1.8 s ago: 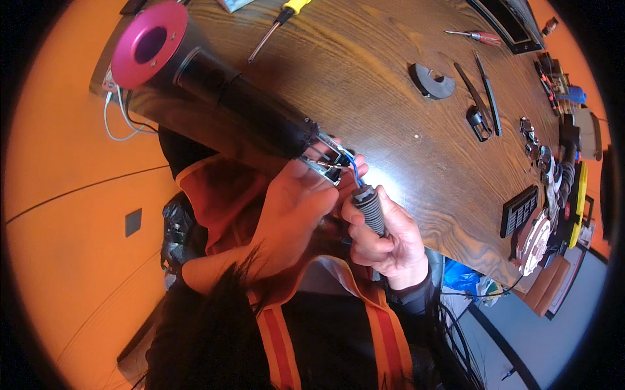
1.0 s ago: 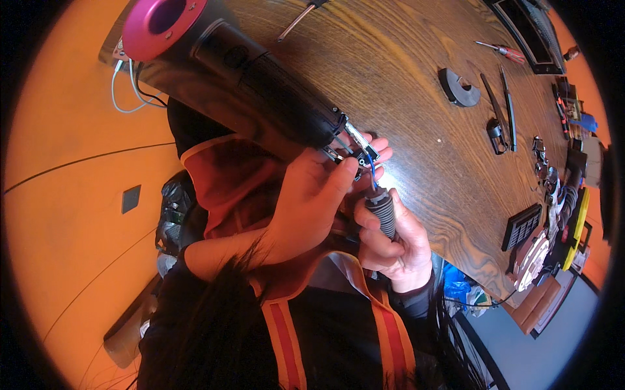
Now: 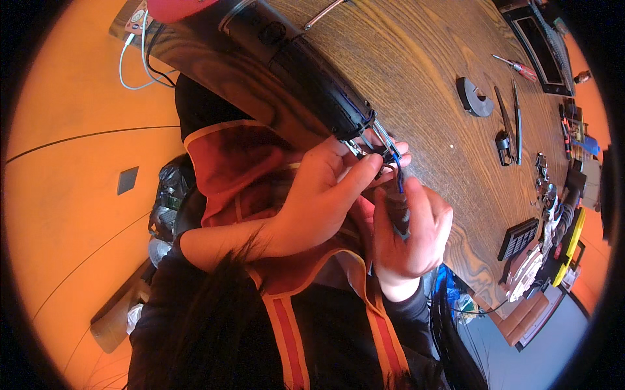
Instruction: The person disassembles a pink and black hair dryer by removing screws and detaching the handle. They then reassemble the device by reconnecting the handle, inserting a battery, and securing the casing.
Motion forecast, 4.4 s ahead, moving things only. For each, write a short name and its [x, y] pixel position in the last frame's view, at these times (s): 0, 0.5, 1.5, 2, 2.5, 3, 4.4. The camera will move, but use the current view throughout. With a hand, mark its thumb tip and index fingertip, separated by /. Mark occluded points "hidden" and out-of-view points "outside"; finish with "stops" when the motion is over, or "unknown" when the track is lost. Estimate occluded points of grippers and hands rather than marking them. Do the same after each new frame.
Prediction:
pink and black hair dryer: [298, 63] [304, 62] [308, 57] [306, 57] [303, 58] [296, 62] [249, 36]
left hand: [375, 156]/[391, 142] [373, 152]/[388, 137] [366, 142]/[390, 131] [347, 130]/[361, 108] [362, 146]/[362, 106] [366, 158]/[362, 115] [308, 129]/[297, 90]
right hand: [384, 197]/[413, 175] [400, 193]/[403, 163] [401, 194]/[403, 164] [402, 194]/[403, 165] [397, 196]/[400, 166] [388, 192]/[395, 162] [334, 188]/[338, 175]

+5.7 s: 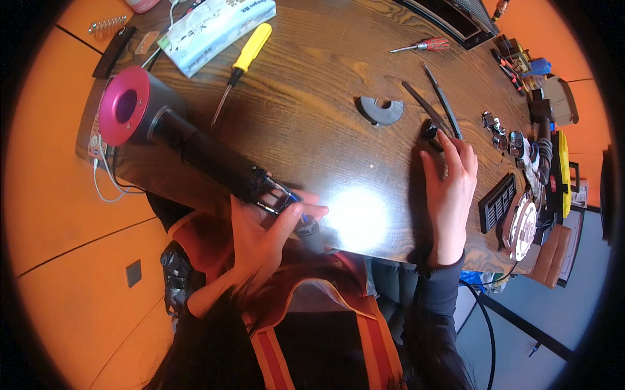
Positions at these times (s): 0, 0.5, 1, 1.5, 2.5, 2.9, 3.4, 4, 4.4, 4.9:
pink and black hair dryer: [200, 149] [212, 144] [217, 141] stops
left hand: [293, 204]/[272, 168] [302, 200]/[283, 171] [307, 204]/[278, 169] [304, 202]/[279, 172] [285, 197]/[278, 172] [288, 196]/[281, 173] [284, 197]/[285, 173] [285, 196]/[287, 180] [293, 194]/[284, 174] [286, 193]/[289, 166]
right hand: [428, 157]/[442, 136] [423, 150]/[435, 135] [422, 151]/[438, 144] [346, 232]/[367, 197] [325, 236]/[320, 202] [328, 232]/[332, 209] [319, 229]/[321, 205] [324, 219]/[327, 198] [324, 214]/[323, 192] [306, 227]/[320, 206]

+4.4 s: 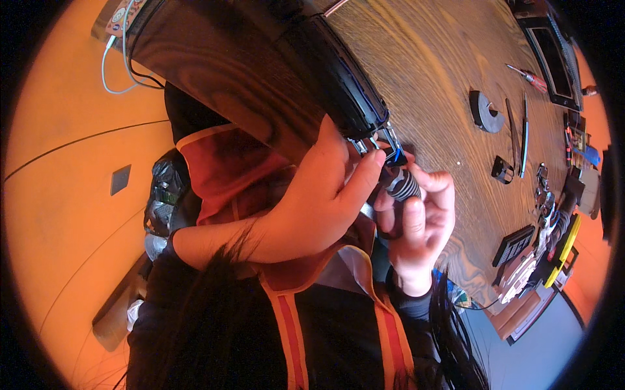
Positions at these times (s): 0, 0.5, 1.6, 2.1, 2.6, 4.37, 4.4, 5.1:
pink and black hair dryer: [312, 47] [304, 49] [307, 47] [302, 48] [299, 49] [311, 47] [311, 47] [318, 45]
left hand: [378, 156]/[370, 126] [370, 151]/[381, 121] [376, 179]/[401, 159] [381, 169]/[391, 140] [383, 161]/[389, 148] [391, 142]/[404, 164] [391, 142]/[402, 163] [381, 130]/[391, 147]
right hand: [411, 197]/[410, 168] [372, 199]/[405, 184] [372, 220]/[396, 208] [375, 210]/[406, 195] [381, 205]/[411, 184] [362, 197]/[383, 180] [362, 198]/[384, 181] [359, 204]/[400, 152]

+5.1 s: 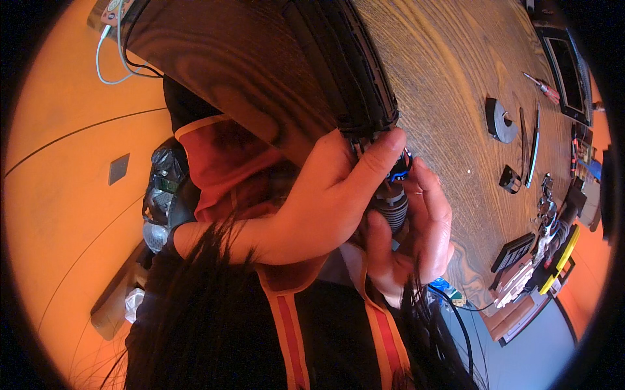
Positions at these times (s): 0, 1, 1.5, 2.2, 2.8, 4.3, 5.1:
pink and black hair dryer: [330, 37] [329, 37] [326, 37] [324, 33] [340, 33] [339, 32] [350, 35]
left hand: [395, 136]/[403, 153] [400, 134]/[402, 156] [398, 130]/[404, 155] [386, 123]/[400, 154] [391, 156]/[419, 149] [385, 145]/[411, 148] [388, 167]/[420, 152]
right hand: [364, 209]/[412, 160] [367, 226]/[409, 197] [366, 207]/[399, 190] [361, 196]/[394, 182] [379, 194]/[404, 176] [398, 191]/[414, 180] [407, 197]/[420, 178]

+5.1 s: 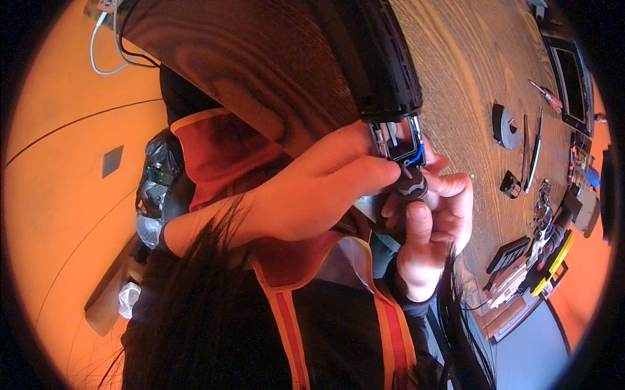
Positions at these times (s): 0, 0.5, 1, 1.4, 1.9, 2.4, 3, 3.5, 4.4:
pink and black hair dryer: [363, 31] [365, 39] [358, 50] [356, 50] [365, 47] [366, 49] [350, 53] [379, 45] [378, 40]
left hand: [398, 171]/[428, 156] [404, 135]/[430, 155] [387, 116]/[422, 142] [382, 108]/[418, 137] [385, 107]/[423, 140] [380, 119]/[428, 145] [373, 111]/[413, 139] [400, 136]/[436, 144] [395, 129]/[426, 141]
right hand: [414, 201]/[426, 182] [378, 207]/[417, 211] [365, 206]/[388, 185] [365, 204]/[382, 182] [368, 206]/[411, 189] [358, 208]/[376, 205] [345, 210]/[367, 204] [427, 218]/[442, 186] [401, 186]/[422, 176]

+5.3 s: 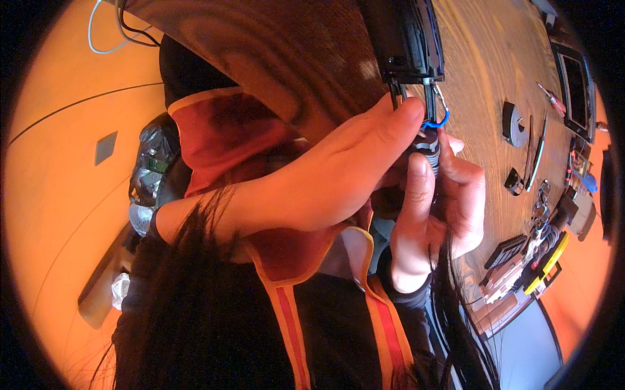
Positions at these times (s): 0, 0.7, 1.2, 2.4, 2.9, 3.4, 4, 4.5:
pink and black hair dryer: [400, 24] [391, 22] [395, 19] outside outside outside outside outside
left hand: [409, 98]/[439, 124] [401, 89]/[432, 120] [412, 98]/[442, 124] [417, 166]/[419, 103] [399, 159]/[411, 107] [396, 161]/[403, 125] [399, 167]/[406, 109] [405, 174]/[398, 122]
right hand: [416, 157]/[429, 146] [402, 160]/[432, 132] [408, 183]/[442, 151] [442, 191]/[450, 168] [434, 184]/[441, 164] [436, 171]/[441, 142] [416, 168]/[421, 130] [414, 159]/[405, 139]

